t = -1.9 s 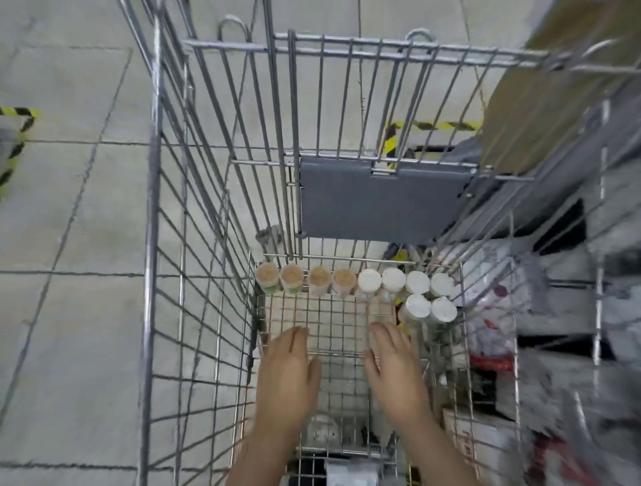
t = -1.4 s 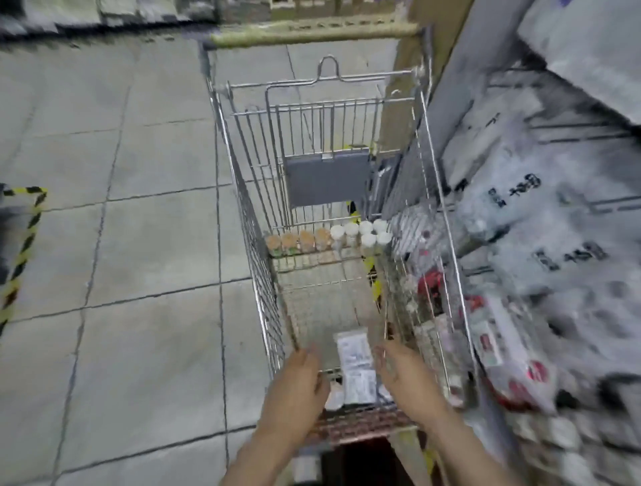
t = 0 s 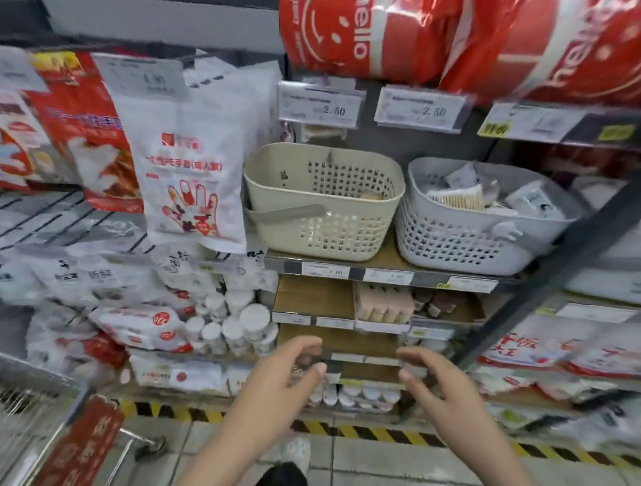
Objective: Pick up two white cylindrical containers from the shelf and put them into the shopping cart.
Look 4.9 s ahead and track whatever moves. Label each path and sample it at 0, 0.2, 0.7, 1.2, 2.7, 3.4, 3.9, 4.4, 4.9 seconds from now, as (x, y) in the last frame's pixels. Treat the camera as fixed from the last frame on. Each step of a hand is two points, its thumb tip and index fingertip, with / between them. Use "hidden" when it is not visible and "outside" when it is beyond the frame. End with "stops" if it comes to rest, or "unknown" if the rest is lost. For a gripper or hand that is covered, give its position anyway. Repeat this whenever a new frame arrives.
white-lidded toothpick jar: hidden hidden (338, 192) (338, 192) (324, 160) (228, 305) outside outside outside
white-lidded toothpick jar: (369, 197) (369, 197) (369, 197) (367, 214) (367, 160) (298, 258) (40, 442) outside outside
left hand: (323, 359)/(327, 338) (313, 280)/(321, 265) (316, 158)/(325, 151) (337, 210)/(338, 207) (330, 177)/(322, 147) (245, 306)/(197, 280) outside outside outside
right hand: (394, 365)/(389, 350) (404, 310)/(398, 299) (365, 172)/(358, 162) (366, 205)/(359, 199) (361, 180)/(374, 148) (290, 290)/(287, 244) (19, 466)/outside outside outside

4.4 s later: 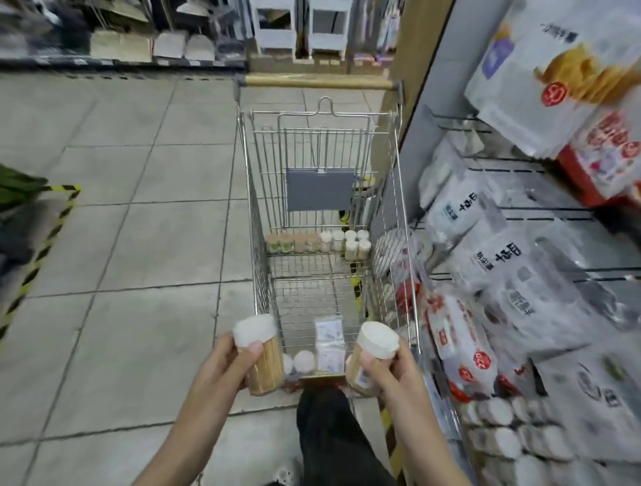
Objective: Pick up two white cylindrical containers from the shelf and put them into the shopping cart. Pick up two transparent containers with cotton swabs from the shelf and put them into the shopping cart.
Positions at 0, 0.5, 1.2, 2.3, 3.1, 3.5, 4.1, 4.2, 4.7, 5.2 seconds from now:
white-lidded toothpick jar: (260, 354) (305, 251) (320, 253) (326, 249) (326, 250) (326, 250) (326, 250) (326, 250) hidden hidden
white-lidded toothpick jar: (372, 358) (358, 252) (344, 254) (339, 248) (339, 250) (339, 250) (339, 250) (339, 250) hidden hidden
left hand: (256, 347)/(265, 335) (311, 243)/(304, 239) (328, 254)/(320, 248) (331, 250)/(323, 244) (308, 276)/(305, 275) (294, 308)/(295, 295) (311, 379)/(321, 362) (349, 402)/(359, 384) outside unknown
right hand: (363, 360)/(367, 333) (348, 251)/(354, 240) (335, 259)/(345, 248) (338, 251)/(343, 250) (337, 284)/(337, 279) (338, 323)/(338, 314) (430, 451)/(429, 438) outside/(465, 479) unknown

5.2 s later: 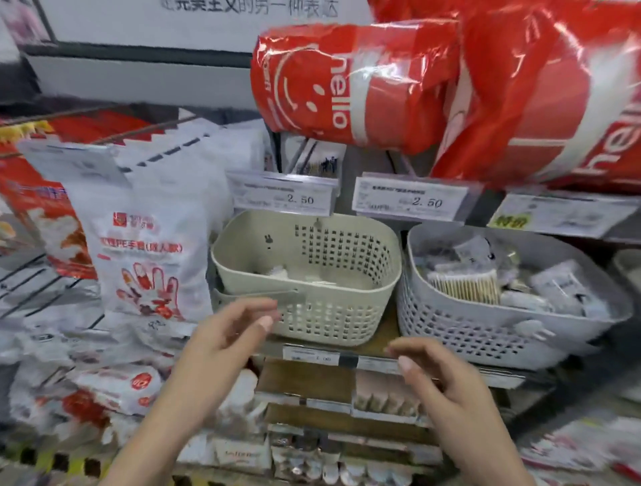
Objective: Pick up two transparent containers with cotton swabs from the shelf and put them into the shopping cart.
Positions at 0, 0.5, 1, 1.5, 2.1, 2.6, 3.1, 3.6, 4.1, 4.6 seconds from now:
clear jar of sticks with green label: hidden hidden (278, 297) (276, 296) (275, 292) (288, 255) (254, 270) outside outside hidden
clear jar of sticks: hidden hidden (328, 302) (329, 302) (333, 299) (334, 263) (353, 267) outside outside outside
left hand: (272, 319)/(283, 305) (298, 244)/(307, 240) (305, 294)/(316, 283) (299, 297)/(295, 292) (281, 292)/(284, 292) (295, 254)/(298, 244) (281, 291)/(256, 249) outside outside unknown
right hand: (393, 361)/(381, 359) (333, 253)/(324, 249) (324, 294)/(327, 287) (318, 296)/(318, 288) (321, 297)/(320, 282) (328, 273)/(324, 244) (340, 291)/(358, 244) outside/(219, 457) outside outside

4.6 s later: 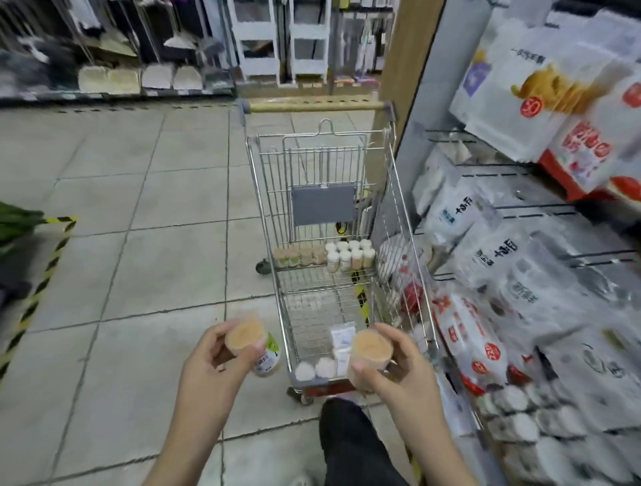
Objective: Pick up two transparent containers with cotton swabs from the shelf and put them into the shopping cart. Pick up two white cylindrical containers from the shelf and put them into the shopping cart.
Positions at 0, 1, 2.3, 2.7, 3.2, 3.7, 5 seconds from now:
clear jar of sticks with green label: (252, 345) (291, 260) (281, 265) stops
clear jar of sticks: (370, 357) (318, 258) (294, 263) stops
left hand: (262, 343)/(252, 325) (300, 256)/(290, 248) (287, 265)/(279, 260) (288, 274)/(284, 272) (324, 284)/(317, 272) (320, 352)/(327, 344) unknown
right hand: (349, 369)/(366, 331) (316, 264)/(315, 251) (292, 267)/(294, 257) (310, 266)/(310, 259) (351, 290)/(347, 281) (402, 379)/(399, 365) unknown

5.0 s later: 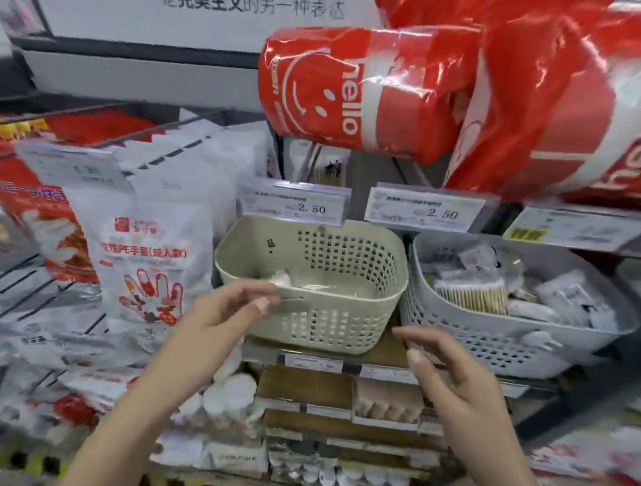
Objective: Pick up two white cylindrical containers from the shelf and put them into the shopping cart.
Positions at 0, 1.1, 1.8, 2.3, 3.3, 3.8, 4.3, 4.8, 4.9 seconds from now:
white-lidded labeled toothpick jar: hidden (310, 305) (281, 245) (212, 361) hidden outside outside outside outside
white-lidded labeled toothpick jar: hidden (342, 304) (361, 260) (319, 382) outside outside outside outside outside
left hand: (265, 300)/(282, 290) (310, 307)/(319, 293) (284, 258)/(264, 240) (194, 397)/(235, 370) unknown
right hand: (404, 350)/(390, 339) (350, 306)/(352, 300) (371, 265)/(373, 246) (352, 404)/(305, 373) outside outside outside outside outside

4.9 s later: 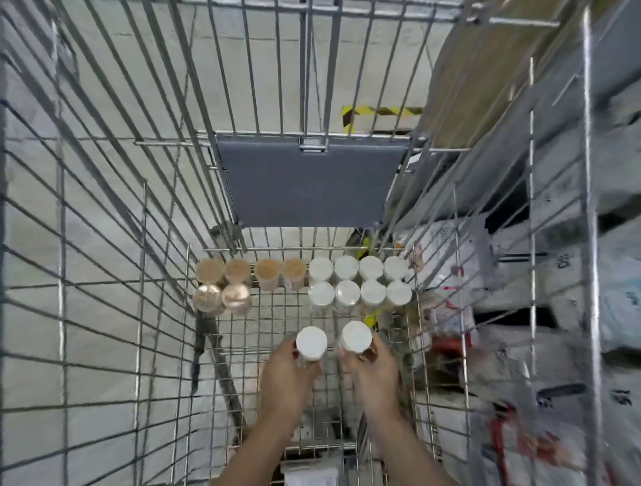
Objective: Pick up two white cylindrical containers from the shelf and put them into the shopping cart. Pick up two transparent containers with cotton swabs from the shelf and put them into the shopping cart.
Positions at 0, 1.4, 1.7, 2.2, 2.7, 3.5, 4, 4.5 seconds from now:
white-lidded labeled toothpick jar: (311, 346) (322, 325) (322, 325) (322, 325) (322, 325) hidden hidden hidden
white-lidded labeled toothpick jar: (356, 340) (349, 323) (349, 323) (349, 323) (349, 323) hidden hidden hidden
left hand: (323, 360)/(306, 331) (290, 378)/(277, 343) outside/(257, 438) unknown
right hand: (337, 352)/(350, 328) (356, 392)/(368, 362) outside/(349, 468) unknown

